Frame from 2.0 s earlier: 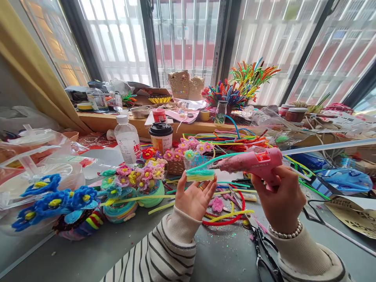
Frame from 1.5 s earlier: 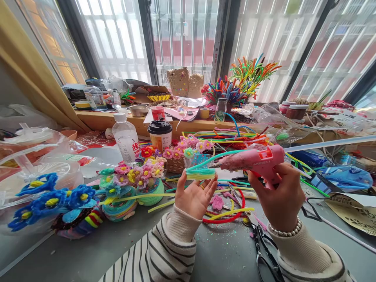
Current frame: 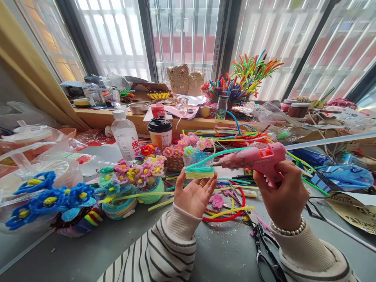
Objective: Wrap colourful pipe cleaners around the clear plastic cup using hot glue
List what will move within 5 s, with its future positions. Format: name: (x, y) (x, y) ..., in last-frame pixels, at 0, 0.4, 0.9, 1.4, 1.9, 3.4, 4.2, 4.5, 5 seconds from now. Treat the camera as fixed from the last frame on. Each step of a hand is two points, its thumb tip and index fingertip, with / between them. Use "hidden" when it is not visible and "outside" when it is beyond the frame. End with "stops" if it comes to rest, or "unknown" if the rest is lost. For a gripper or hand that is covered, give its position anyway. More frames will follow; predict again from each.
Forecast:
clear plastic cup wrapped with pipe cleaners: (199, 163) (198, 163) (198, 163) (199, 163) (199, 164) (210, 173) (213, 183) (214, 188) (215, 200)
pink hot glue gun: (261, 157) (262, 158) (262, 157) (259, 158) (282, 177) hidden hidden hidden hidden
teal pipe cleaner: (206, 161) (206, 161) (206, 160) (208, 160) (214, 163) (223, 176) (220, 194) (222, 213) (220, 224)
left hand: (186, 169)/(206, 166) (185, 169)/(206, 165) (185, 168)/(206, 167) (187, 169)/(206, 167) (188, 167)/(207, 168) (200, 169)/(211, 167) (194, 180)/(214, 177) unknown
right hand: (255, 169)/(269, 167) (255, 169)/(270, 166) (257, 168)/(271, 164) (254, 167)/(268, 162) (284, 183)/(292, 179) (248, 180)/(247, 182) (252, 202)/(249, 207) (257, 218)/(253, 225) (254, 222)/(253, 229)

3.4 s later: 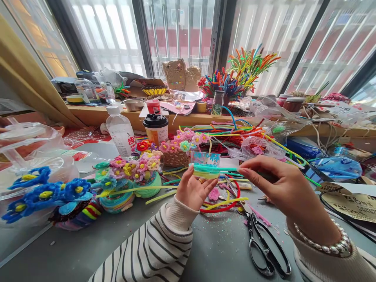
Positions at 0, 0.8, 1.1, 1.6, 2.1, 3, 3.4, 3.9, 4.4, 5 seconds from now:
clear plastic cup wrapped with pipe cleaners: (205, 167) (207, 175) (208, 181) (210, 192) (212, 184) (213, 176) (216, 173) (215, 168) stops
teal pipe cleaner: (217, 169) (213, 185) (214, 202) (213, 213) (213, 198) (212, 179) (214, 177) (213, 170) stops
left hand: (195, 163)/(206, 161) (189, 173)/(208, 170) unknown
right hand: (240, 171)/(239, 173) (242, 191)/(240, 196) (246, 205)/(242, 211) (243, 209)/(242, 215) (237, 194)/(241, 202) (227, 185)/(227, 178) (227, 185)/(233, 181) (223, 177)/(227, 176) (221, 180)/(227, 179) (221, 180)/(227, 179)

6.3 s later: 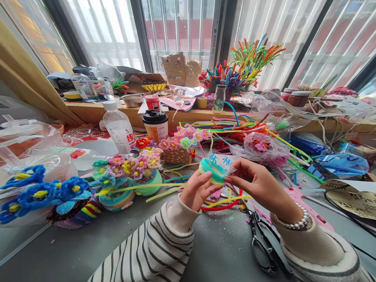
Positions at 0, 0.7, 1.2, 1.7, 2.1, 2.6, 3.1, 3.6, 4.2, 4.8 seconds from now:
left hand: (212, 172)/(215, 162) (212, 173)/(215, 163) (209, 171)/(214, 164) (205, 167)/(209, 167) (204, 167)/(205, 168) (205, 169)/(204, 171) (206, 169)/(206, 171) stops
right hand: (224, 179)/(230, 178) (223, 179)/(229, 177) (226, 177)/(227, 173) (226, 172)/(228, 159) (223, 177)/(218, 171) stops

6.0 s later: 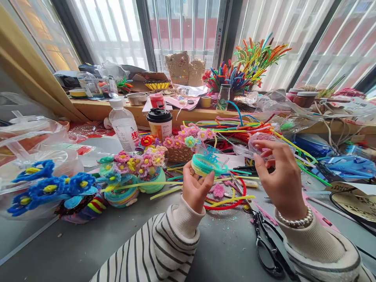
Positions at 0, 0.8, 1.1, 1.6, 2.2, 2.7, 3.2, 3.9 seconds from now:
clear plastic cup wrapped with pipe cleaners: (209, 162) (211, 164) (218, 168) (225, 174) (230, 192) (246, 223) (247, 204) (242, 194)
teal pipe cleaner: (210, 164) (214, 169) (217, 172) (224, 182) (226, 210) (239, 220) (242, 202) (237, 194)
left hand: (215, 172)/(198, 161) (208, 165)/(211, 160) (209, 167)/(216, 161) (207, 169)/(228, 171) (206, 187)/(238, 182) (222, 220)/(251, 209) (245, 224)/(240, 192) (240, 210)/(236, 180)
right hand: (255, 155)/(252, 150) (231, 175)/(233, 177) (234, 177)/(237, 180) (243, 184)/(246, 188) (248, 196)/(250, 196) (251, 195)/(245, 182) (246, 178)/(244, 175) (256, 183)/(240, 175)

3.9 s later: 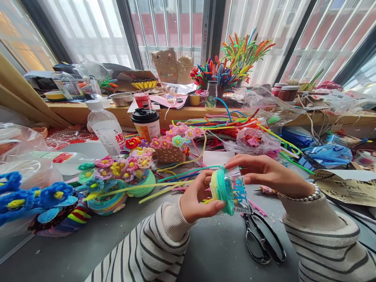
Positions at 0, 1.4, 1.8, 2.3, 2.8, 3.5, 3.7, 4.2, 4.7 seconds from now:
clear plastic cup wrapped with pipe cleaners: (228, 191) (221, 188) (225, 186) (224, 184) (223, 186) (225, 187) (225, 187) (242, 206) (205, 171)
teal pipe cleaner: (223, 191) (218, 187) (227, 184) (226, 183) (224, 184) (226, 184) (227, 184) (241, 208) (202, 177)
left hand: (225, 207)/(223, 177) (199, 181)/(228, 176) (225, 205)/(220, 165) (221, 199)/(214, 170) (221, 200)/(223, 180) (222, 200)/(229, 185) (221, 200)/(232, 189) (236, 218)/(251, 228) (190, 172)/(207, 154)
right hand: (239, 179)/(226, 172) (225, 167)/(224, 175) (231, 171)/(224, 170) (233, 176)/(229, 184) (232, 178)/(229, 188) (242, 174)/(235, 193) (246, 168)/(231, 179) (253, 144)/(258, 132) (238, 154)/(241, 148)

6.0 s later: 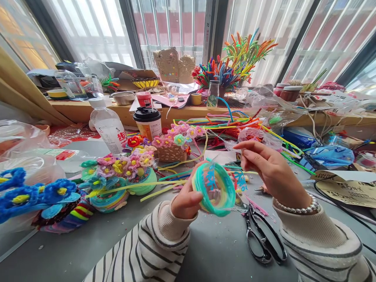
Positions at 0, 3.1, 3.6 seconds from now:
clear plastic cup wrapped with pipe cleaners: (217, 188) (213, 216) (214, 209)
teal pipe cleaner: (214, 190) (206, 220) (206, 214)
right hand: (242, 152)/(234, 151) (186, 264)/(233, 158) (193, 257)/(227, 157)

